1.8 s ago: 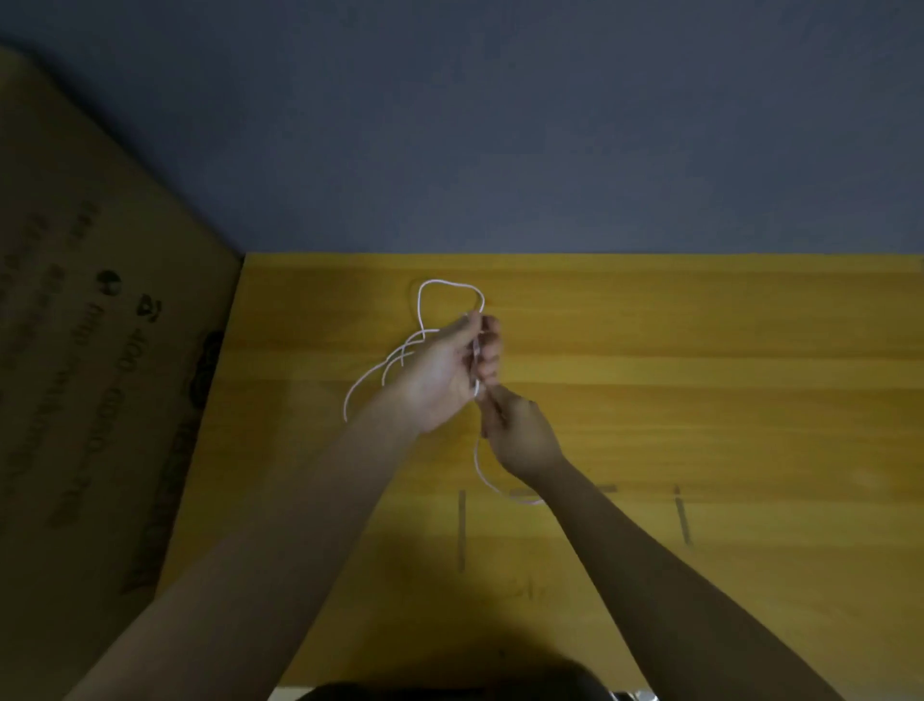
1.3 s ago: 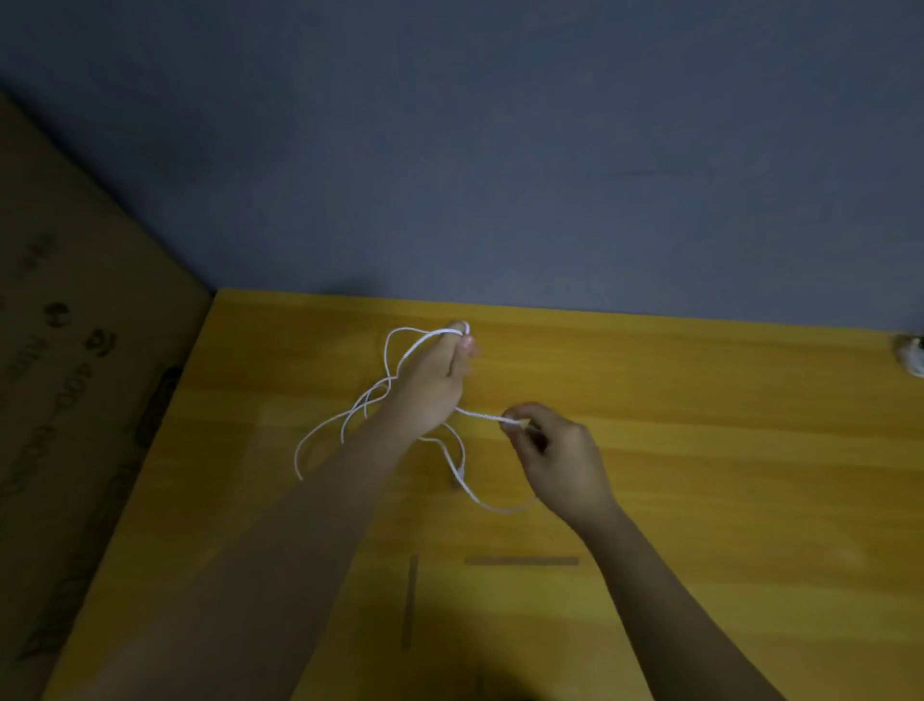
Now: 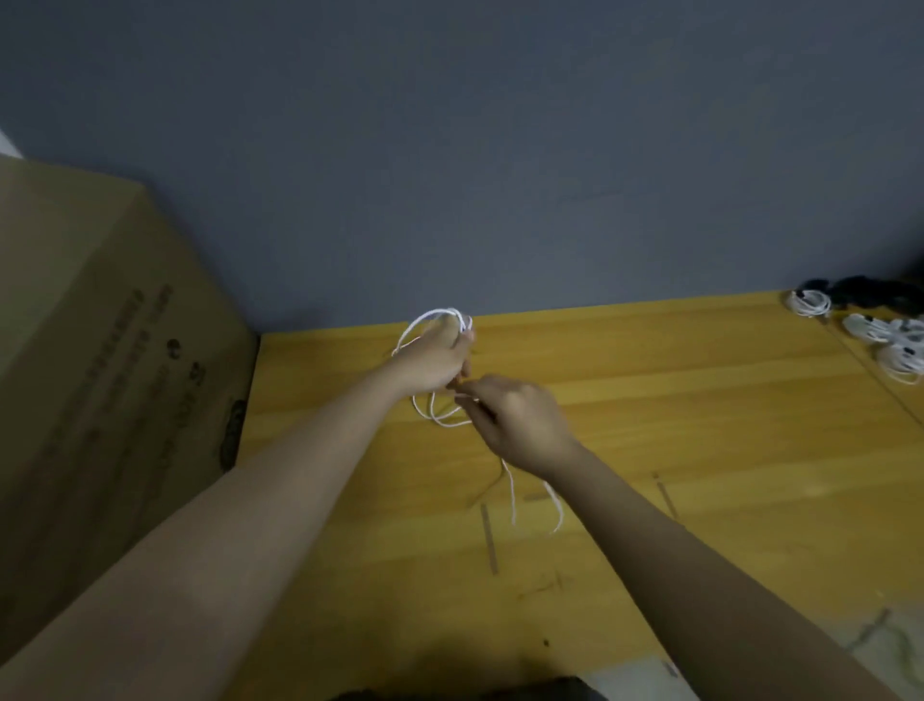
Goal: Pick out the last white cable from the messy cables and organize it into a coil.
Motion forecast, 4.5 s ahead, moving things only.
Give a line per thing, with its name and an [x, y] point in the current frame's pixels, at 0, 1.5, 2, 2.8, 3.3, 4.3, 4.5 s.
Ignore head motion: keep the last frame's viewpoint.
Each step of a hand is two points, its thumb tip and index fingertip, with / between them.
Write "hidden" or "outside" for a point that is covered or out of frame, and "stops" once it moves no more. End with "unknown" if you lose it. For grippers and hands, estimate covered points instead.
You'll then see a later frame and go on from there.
white cable: [440, 354] [480, 355] [473, 321] [472, 305] [449, 317] [436, 357] [428, 359]
left hand: [472, 325]/[466, 353] [471, 308]/[478, 331] [492, 320]/[477, 330] [469, 260]/[467, 298] [473, 326]/[457, 335] [441, 332]/[450, 342] [445, 353]/[441, 363]
right hand: [459, 400]/[454, 394] [501, 366]/[481, 383] [480, 408]/[471, 407] [497, 302]/[488, 331] [457, 401]/[457, 410] [447, 417]/[432, 425] [436, 441]/[431, 440]

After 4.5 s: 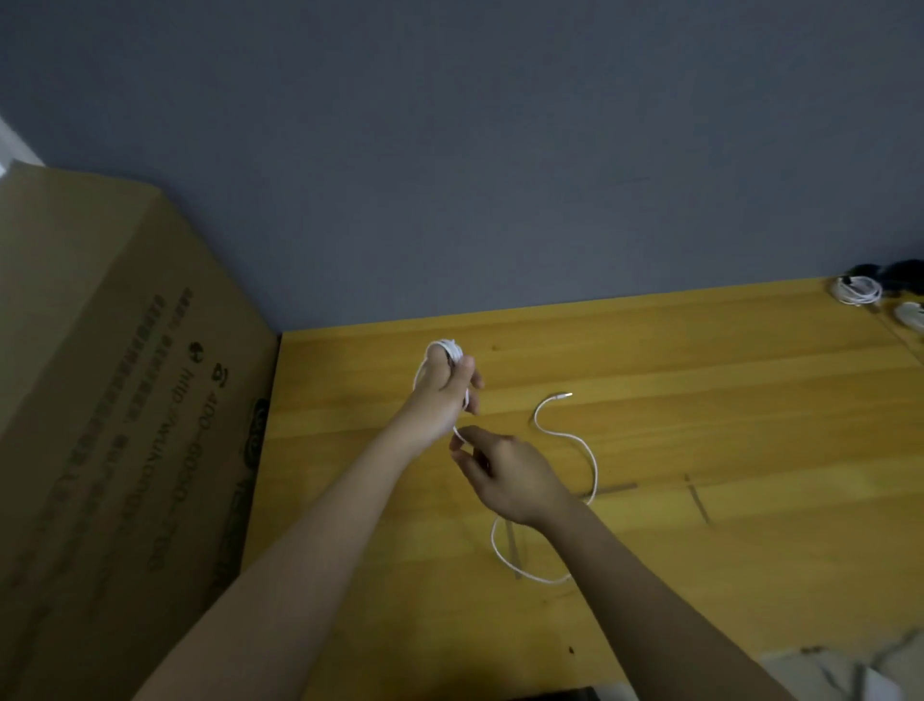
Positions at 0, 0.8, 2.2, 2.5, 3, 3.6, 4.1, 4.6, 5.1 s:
white cable: [449, 361] [515, 378] [514, 350] [550, 331] [513, 339] [471, 334] [462, 381] [474, 473] [414, 431]
left hand: [467, 355]/[463, 366] [516, 341]/[518, 389] [531, 273]/[506, 328] [549, 271]/[570, 315] [501, 288]/[512, 324] [454, 298]/[475, 316] [470, 383]/[469, 389] [467, 439]/[478, 462] [416, 432]/[421, 429]
right hand: [458, 446]/[453, 444] [558, 338]/[563, 349] [537, 332]/[530, 352] [585, 295]/[564, 320] [566, 339]/[557, 359] [526, 385]/[509, 403] [474, 474]/[469, 476] [508, 432]/[502, 436] [432, 523]/[432, 518]

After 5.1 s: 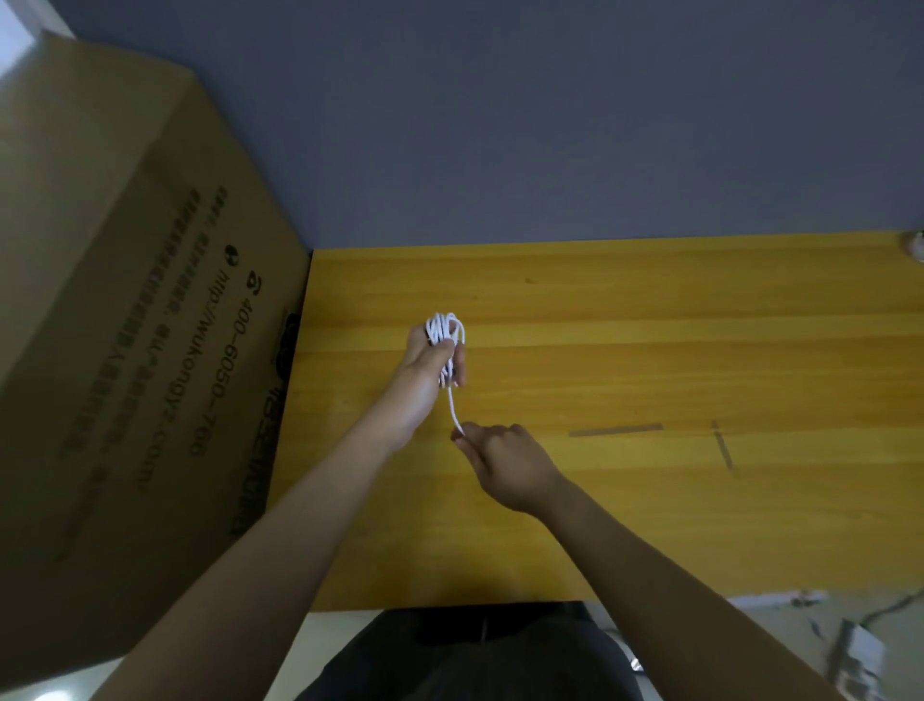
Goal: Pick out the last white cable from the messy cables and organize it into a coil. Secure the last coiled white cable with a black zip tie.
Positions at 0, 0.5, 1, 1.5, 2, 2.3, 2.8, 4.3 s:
white cable: [446, 344] [496, 369] [645, 399] [851, 366] outside outside outside outside
left hand: [449, 344]/[454, 340] [505, 379]/[499, 373] [645, 349]/[655, 387] [846, 323]/[858, 353] outside outside outside outside
right hand: [458, 435]/[457, 432] [508, 426]/[504, 422] [655, 361]/[643, 362] [865, 335]/[851, 348] outside outside outside outside

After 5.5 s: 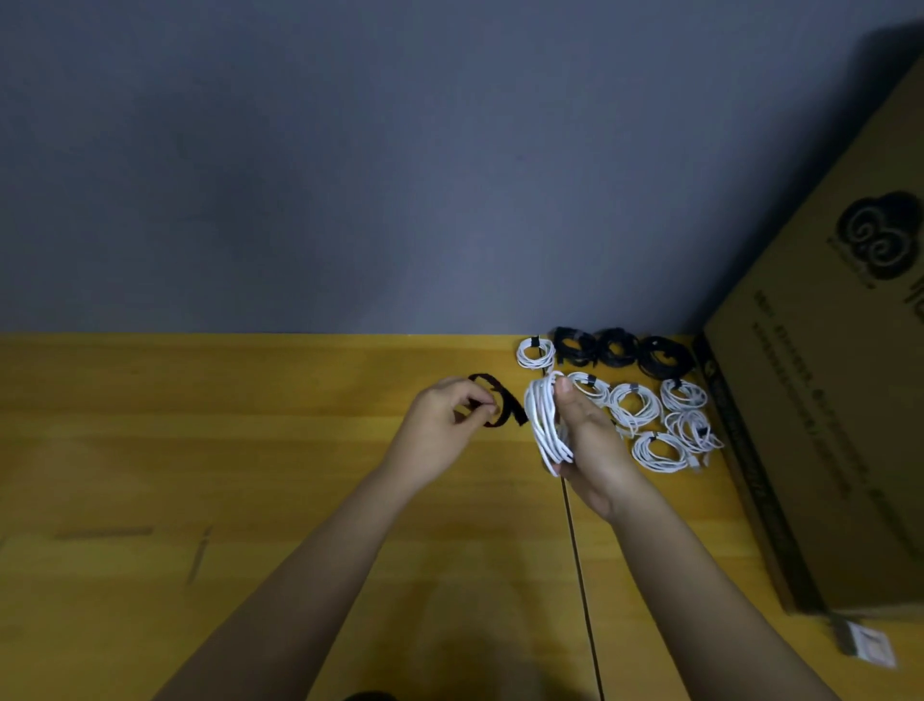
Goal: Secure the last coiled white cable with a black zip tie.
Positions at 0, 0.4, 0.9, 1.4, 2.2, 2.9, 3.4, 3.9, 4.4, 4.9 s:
white cable: [546, 423] [550, 406] [521, 427] [524, 424] [535, 418] [522, 421] [513, 418] [517, 424] [531, 440] [525, 414]
black cable tie strap: [498, 399] [487, 394] [484, 379] [486, 379] [516, 358] [534, 364] [519, 363] [530, 365] [532, 370] [540, 380]
left hand: [488, 408]/[492, 410] [515, 416]/[507, 356] [509, 393]/[504, 351] [522, 390]/[526, 355] [506, 363]/[528, 352] [512, 369]/[524, 386] [503, 366]/[514, 390] [508, 376]/[520, 398] [531, 390]/[544, 406] [536, 401]/[540, 379]
right hand: [560, 376]/[523, 394] [562, 358]/[520, 375] [533, 382]/[525, 406] [537, 378]/[514, 361] [545, 387]/[534, 373] [525, 382]/[533, 365] [523, 390]/[531, 384] [535, 402]/[536, 395] [531, 377]/[542, 344] [530, 384]/[539, 336]

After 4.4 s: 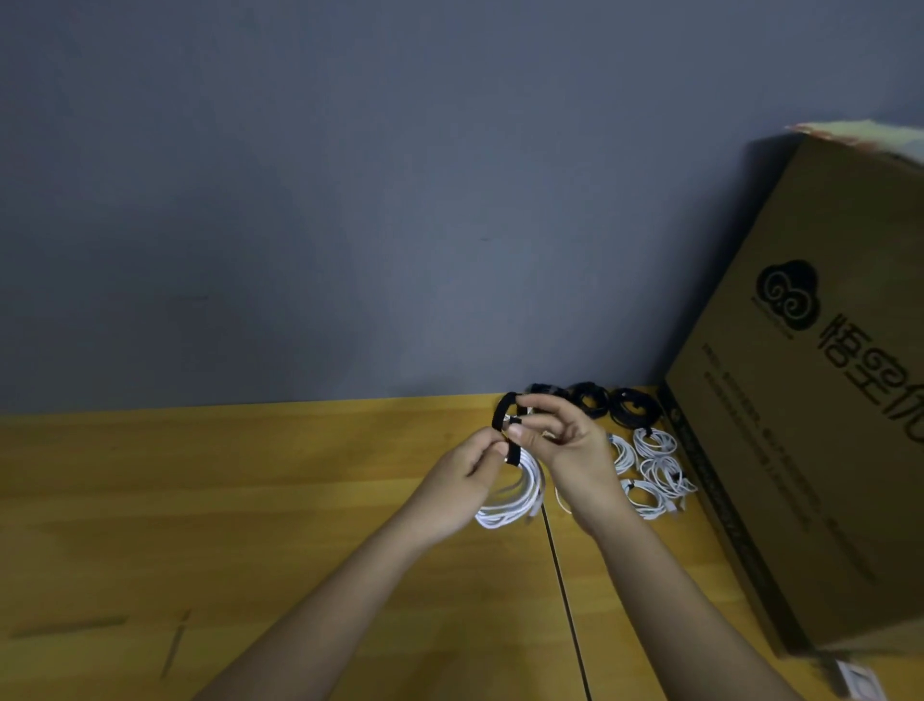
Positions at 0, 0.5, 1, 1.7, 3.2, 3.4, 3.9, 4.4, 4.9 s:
white cable: [510, 489] [502, 464] [497, 455] [476, 454] [482, 451] [488, 448] [490, 455] [496, 467] [476, 473]
black cable tie strap: [507, 423] [514, 432] [519, 422] [496, 437] [494, 440] [500, 437] [501, 420] [519, 411] [481, 444]
left hand: [507, 442]/[520, 456] [511, 451]/[513, 431] [499, 430]/[500, 423] [473, 417]/[468, 429] [486, 428]/[483, 417] [487, 423]/[490, 415] [510, 436]/[499, 421] [511, 438]/[502, 430] [492, 436]/[493, 439]
right hand: [505, 429]/[513, 400] [505, 435]/[511, 393] [507, 410]/[502, 413] [498, 414]/[478, 402] [501, 418]/[488, 401] [504, 417]/[490, 402] [509, 427]/[500, 426] [519, 402]/[510, 399] [501, 439]/[486, 431]

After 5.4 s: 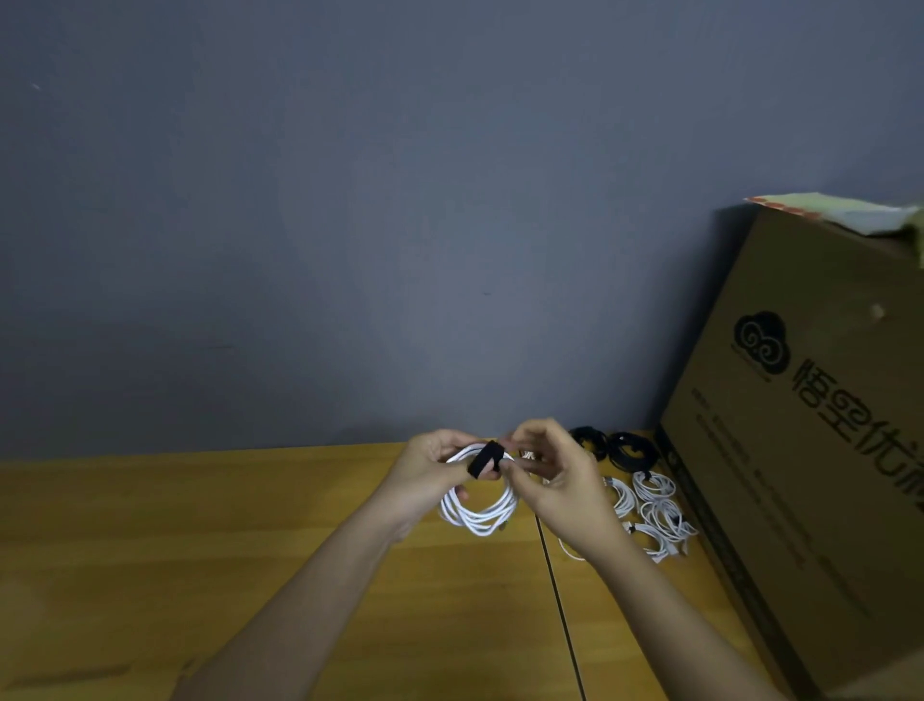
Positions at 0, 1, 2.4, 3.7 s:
white cable: [481, 490] [474, 474] [472, 494] [685, 605]
black cable tie strap: [487, 458] [477, 449] [478, 455] [692, 586]
left hand: [493, 464]/[490, 450] [474, 434]/[482, 427] [483, 458]/[477, 453] [563, 541]/[568, 540]
right hand: [502, 463]/[505, 444] [493, 452]/[483, 431] [493, 466]/[492, 447] [683, 633]/[682, 614]

